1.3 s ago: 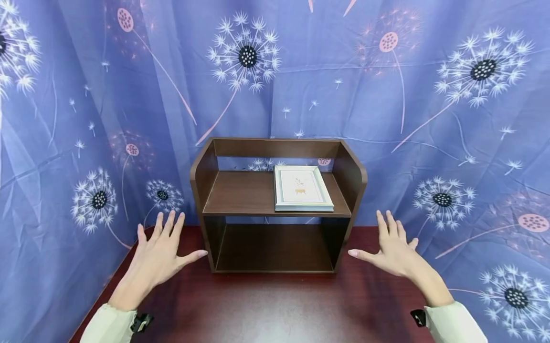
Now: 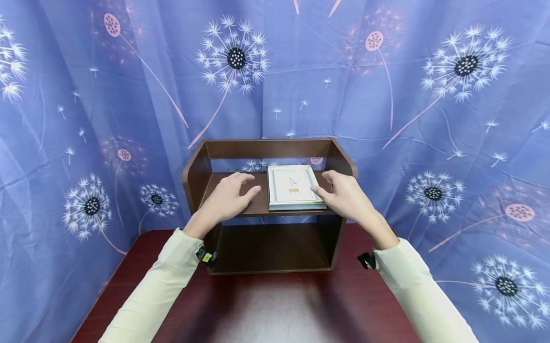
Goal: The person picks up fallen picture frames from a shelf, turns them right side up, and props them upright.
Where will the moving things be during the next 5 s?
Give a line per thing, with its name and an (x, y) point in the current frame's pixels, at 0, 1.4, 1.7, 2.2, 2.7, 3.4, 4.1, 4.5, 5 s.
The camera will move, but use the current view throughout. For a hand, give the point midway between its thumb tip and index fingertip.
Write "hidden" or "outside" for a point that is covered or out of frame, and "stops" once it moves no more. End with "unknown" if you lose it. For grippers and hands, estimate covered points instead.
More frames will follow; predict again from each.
white picture frame with plant print: (295, 187) (294, 186) (293, 184) (286, 170) (280, 159) (280, 163) (280, 163) (274, 166) (265, 170)
left hand: (259, 183) (272, 201) (269, 202) (266, 186) (260, 177) (259, 182) (259, 181) (257, 174) (264, 171)
right hand: (321, 183) (318, 170) (322, 169) (314, 154) (309, 138) (310, 147) (308, 153) (294, 166) (267, 174)

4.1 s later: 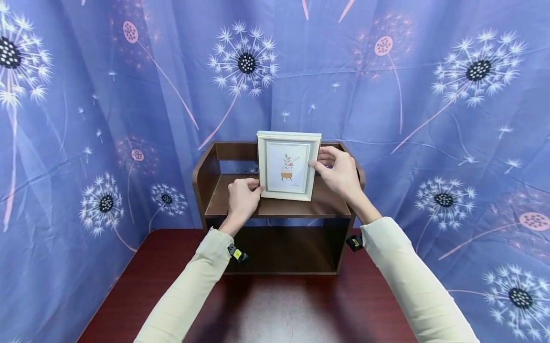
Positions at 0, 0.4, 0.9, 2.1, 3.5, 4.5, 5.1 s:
white picture frame with plant print: (288, 166) (281, 168) (272, 172) (273, 172) (294, 175) stops
left hand: (266, 183) (264, 176) (272, 173) (278, 150) (317, 153) (294, 145) (286, 160)
right hand: (316, 156) (301, 168) (275, 175) (274, 177) (313, 189) (326, 168) (320, 156)

